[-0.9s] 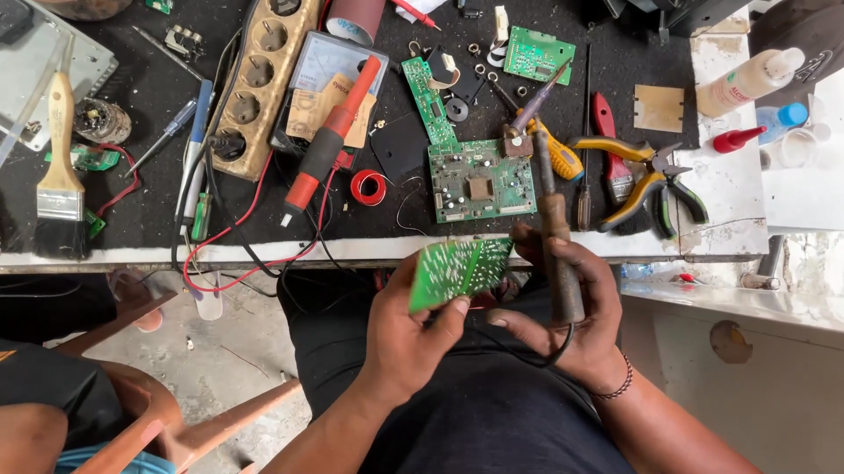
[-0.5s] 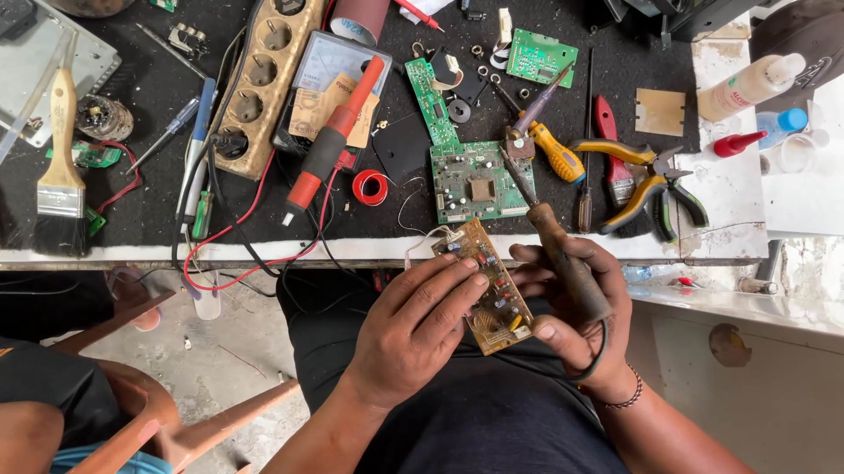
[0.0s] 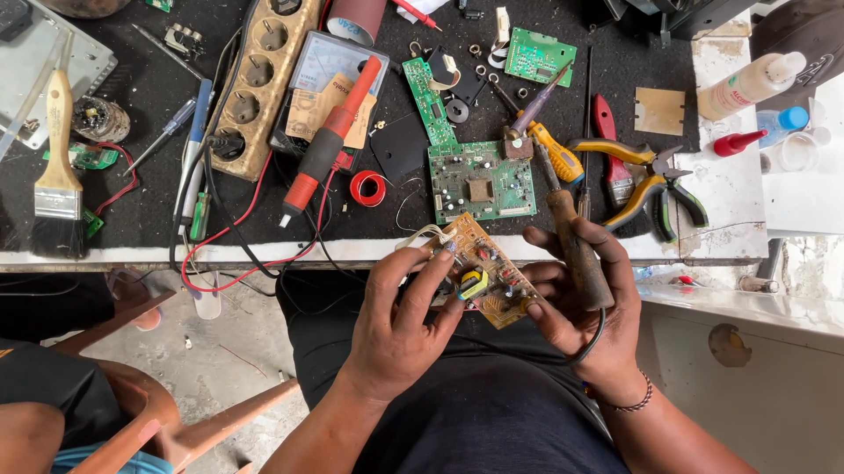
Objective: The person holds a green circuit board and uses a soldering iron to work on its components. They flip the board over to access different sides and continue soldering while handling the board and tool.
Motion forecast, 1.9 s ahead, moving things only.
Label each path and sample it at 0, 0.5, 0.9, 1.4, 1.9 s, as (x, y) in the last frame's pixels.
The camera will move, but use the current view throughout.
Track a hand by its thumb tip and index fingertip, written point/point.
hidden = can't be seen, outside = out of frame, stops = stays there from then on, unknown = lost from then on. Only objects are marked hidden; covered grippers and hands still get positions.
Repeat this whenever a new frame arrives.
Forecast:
green and tan circuit board: (485, 271) (487, 271) (486, 276) (478, 288) (417, 268)
wooden-handled soldering iron: (571, 229) (572, 225) (574, 232) (558, 241) (543, 223)
left hand: (452, 285)/(445, 258) (459, 288)/(438, 246) (453, 287)/(443, 248) (480, 295)/(445, 248) (455, 290)/(456, 266)
right hand: (531, 309)/(575, 231) (530, 311)/(579, 225) (523, 329)/(581, 237) (508, 359)/(569, 250) (488, 329)/(536, 239)

